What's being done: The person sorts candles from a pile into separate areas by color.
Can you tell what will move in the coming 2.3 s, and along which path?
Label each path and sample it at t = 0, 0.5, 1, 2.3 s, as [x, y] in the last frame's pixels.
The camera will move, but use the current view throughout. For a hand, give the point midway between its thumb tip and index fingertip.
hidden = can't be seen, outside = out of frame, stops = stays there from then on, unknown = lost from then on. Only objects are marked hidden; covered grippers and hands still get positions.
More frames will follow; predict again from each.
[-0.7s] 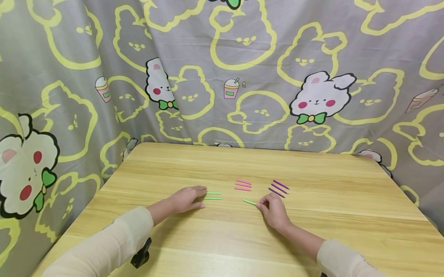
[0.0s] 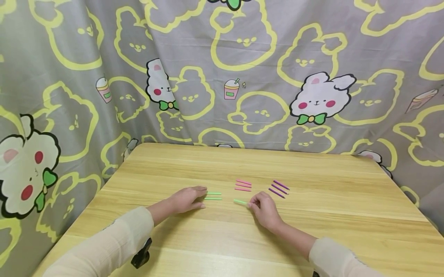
green candle: [241, 202] [231, 205] [221, 202] [213, 206]
right hand: [250, 206] [238, 207] [228, 205] [221, 209]

